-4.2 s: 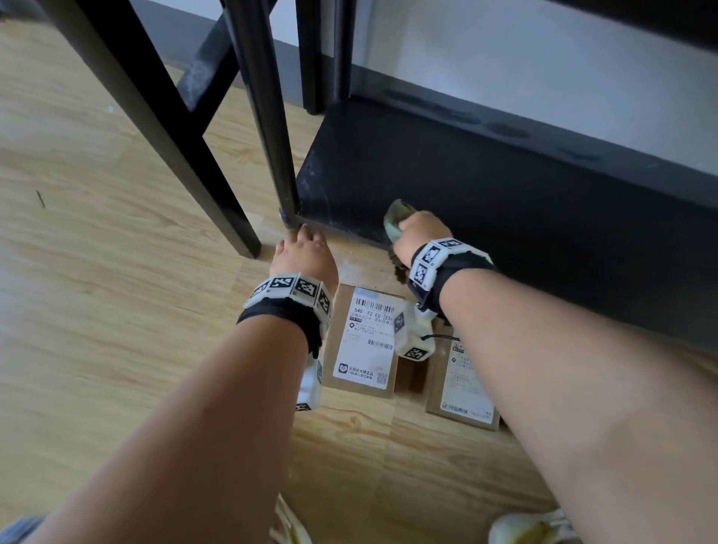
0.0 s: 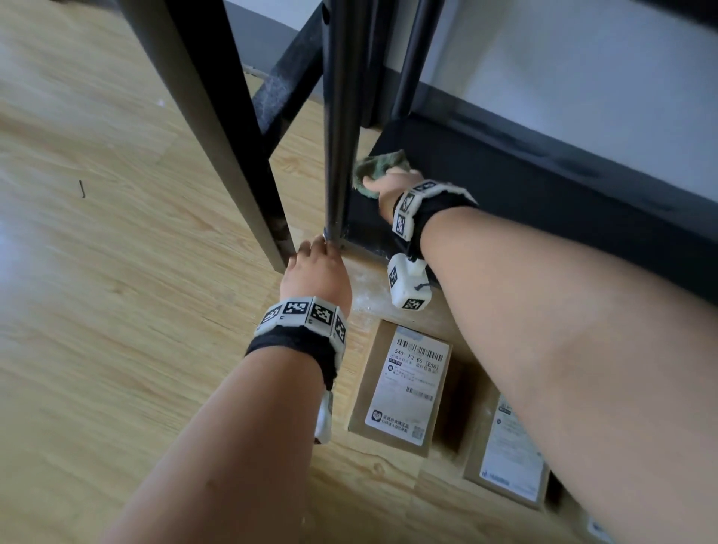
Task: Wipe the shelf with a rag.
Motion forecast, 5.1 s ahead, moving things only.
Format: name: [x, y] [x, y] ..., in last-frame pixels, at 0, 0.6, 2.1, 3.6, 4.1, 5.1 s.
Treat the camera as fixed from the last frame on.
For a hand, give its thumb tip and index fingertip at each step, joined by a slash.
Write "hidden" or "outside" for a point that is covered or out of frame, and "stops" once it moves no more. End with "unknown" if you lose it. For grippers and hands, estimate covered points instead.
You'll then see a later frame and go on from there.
green rag: [378, 172] [404, 256] [397, 260] [582, 339] [629, 364] outside
left hand: [323, 271]/[329, 233] [322, 287]/[331, 249] [318, 294]/[327, 256] [535, 326]/[545, 297] [572, 333]/[582, 303] [709, 409]/[710, 375]
right hand: [371, 173]/[392, 175] [430, 265]/[408, 255] [400, 272]/[408, 262] [599, 354]/[589, 353] [653, 381]/[639, 358] outside

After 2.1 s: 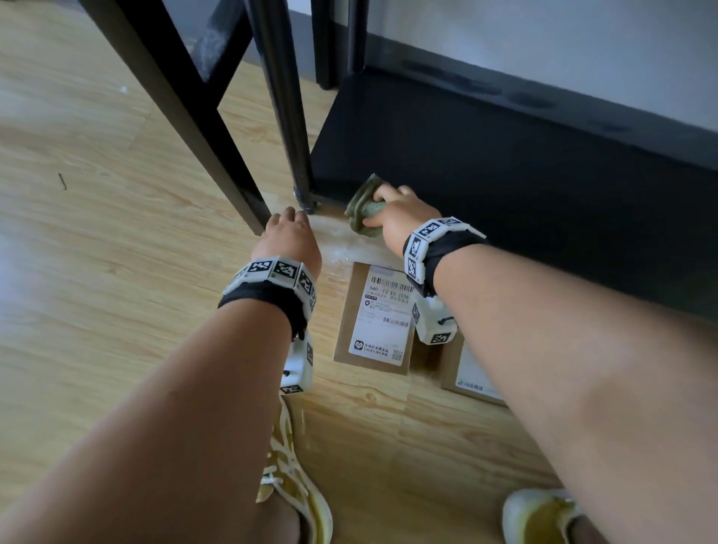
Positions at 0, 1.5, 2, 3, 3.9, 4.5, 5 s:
green rag: [363, 206] [541, 258] [586, 274] outside [620, 293] outside outside
left hand: [292, 244]/[298, 211] [494, 248]/[504, 223] [528, 251]/[538, 224] [658, 303]/[660, 275] [581, 283]/[576, 262] [664, 305]/[665, 276] outside
right hand: [367, 216]/[375, 207] [557, 269]/[549, 269] [608, 287]/[594, 268] outside [647, 293]/[633, 281] outside outside

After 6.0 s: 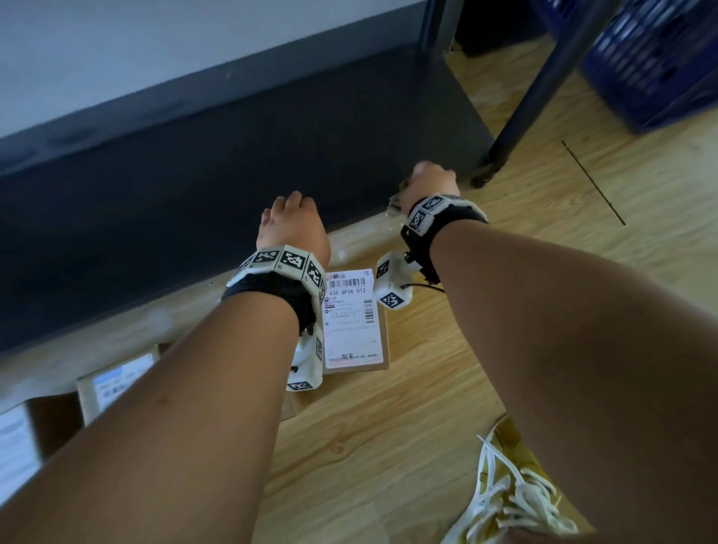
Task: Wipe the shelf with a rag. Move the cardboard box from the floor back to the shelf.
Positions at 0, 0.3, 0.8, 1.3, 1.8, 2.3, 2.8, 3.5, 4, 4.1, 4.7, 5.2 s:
green rag: [397, 201] [323, 212] [160, 265] outside outside outside outside stops
cardboard box with white label: [25, 446] [25, 446] [25, 446] [25, 446] [25, 446] [25, 446] [25, 446] [25, 446] [14, 453] outside outside outside
left hand: [305, 231]/[307, 202] [226, 264]/[231, 218] [31, 351]/[41, 293] outside outside outside outside outside outside outside outside outside
right hand: [406, 187]/[416, 183] [336, 202]/[328, 198] [144, 254]/[151, 253] outside outside outside outside [14, 440]/[35, 406] [12, 494]/[29, 496] outside outside outside

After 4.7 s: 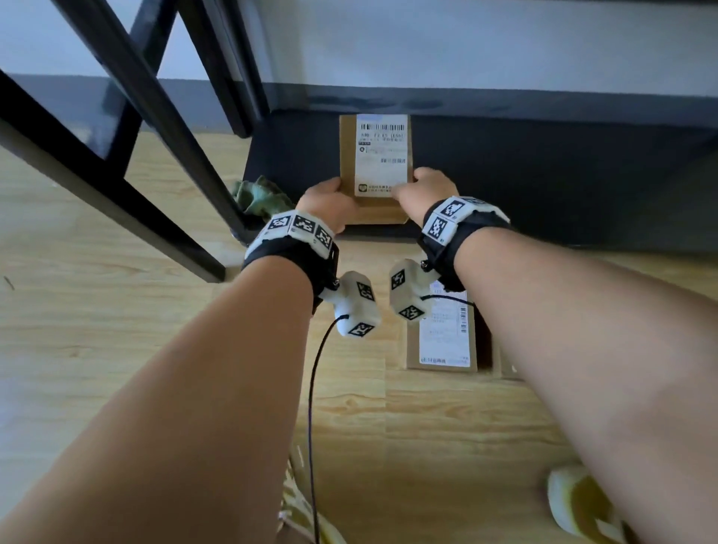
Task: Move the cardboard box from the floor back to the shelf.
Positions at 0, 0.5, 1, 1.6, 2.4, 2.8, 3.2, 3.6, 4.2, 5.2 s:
cardboard box with white label: [377, 165] [346, 150] stops
cardboard box with white label: [442, 333] [442, 333] [442, 333] [463, 316] [465, 154] [459, 143] stops
cardboard box with white label: [506, 361] [506, 361] [506, 361] [506, 361] [506, 361] [506, 361] [506, 361] [547, 333] [611, 243] [554, 143]
left hand: [363, 213]/[362, 194] [319, 199]/[293, 171] [396, 315]/[382, 290] [419, 330]/[417, 330] [443, 177]/[442, 173] [444, 185]/[438, 182] [484, 289]/[474, 287] [508, 354]/[498, 360] [560, 262]/[556, 242] [523, 174]/[521, 155]
right hand: [392, 186]/[394, 183] [397, 190]/[404, 160] [462, 299]/[466, 271] [479, 338]/[481, 319] [497, 163]/[498, 146] [504, 157]/[513, 143] [564, 274]/[569, 260] [560, 357]/[561, 355] [629, 272]/[630, 261] [622, 171]/[622, 149]

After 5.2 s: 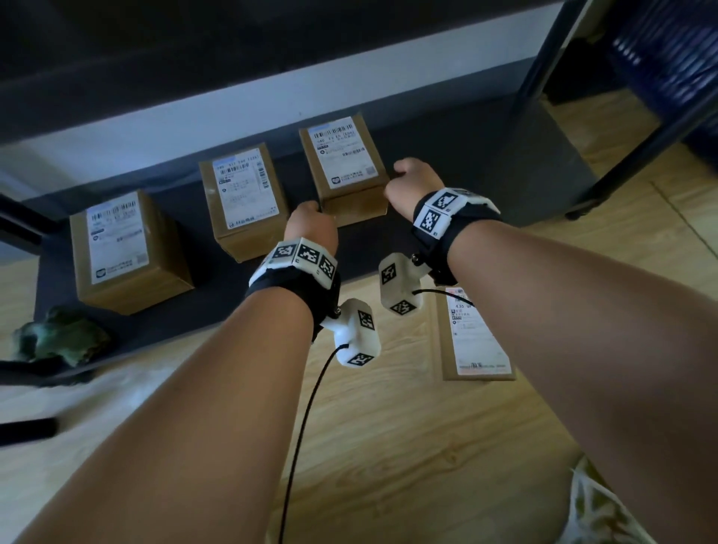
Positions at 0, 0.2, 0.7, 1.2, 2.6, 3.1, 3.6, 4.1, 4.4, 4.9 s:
green rag: [61, 339] [61, 339] [61, 339] [61, 339] [61, 339] [61, 339] [61, 339] [52, 338] [61, 325] [59, 395]
cardboard box with red-marked label: [475, 335] [475, 335] [478, 335] [520, 285] [435, 141] [466, 99] stops
left hand: [316, 217]/[312, 195] [354, 258]/[354, 245] [443, 368]/[442, 351] [471, 318]/[486, 294] [364, 217]/[370, 204] [204, 346]/[206, 313] outside/[6, 454] [8, 479]/[14, 436] [5, 493]/[10, 451] outside
right hand: [398, 187]/[399, 161] [434, 228]/[427, 200] [501, 369]/[504, 358] [546, 319]/[556, 297] [438, 189]/[444, 153] [305, 296]/[303, 250] [118, 387]/[104, 337] [47, 367]/[28, 344] [51, 354]/[55, 343] [26, 399]/[23, 414]

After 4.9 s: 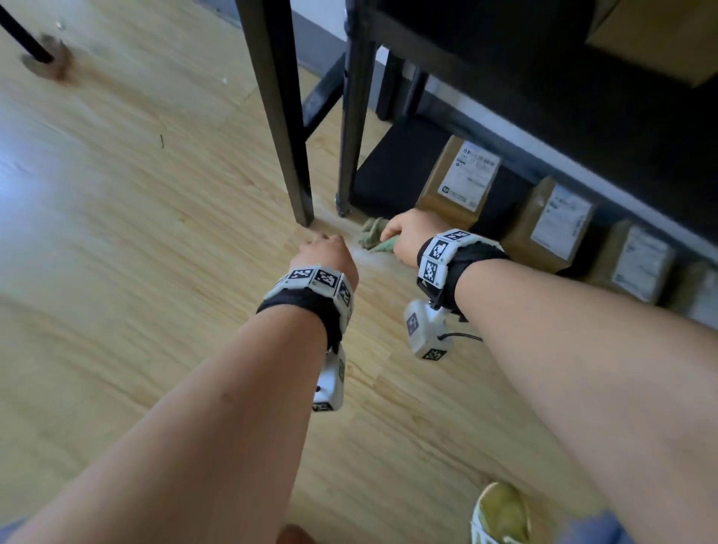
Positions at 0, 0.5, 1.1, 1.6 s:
green rag: [378, 234] [373, 175] hidden hidden
left hand: [330, 260]/[332, 239] [153, 228]/[220, 142] unknown
right hand: [404, 240]/[384, 238] [506, 153]/[388, 154] unknown

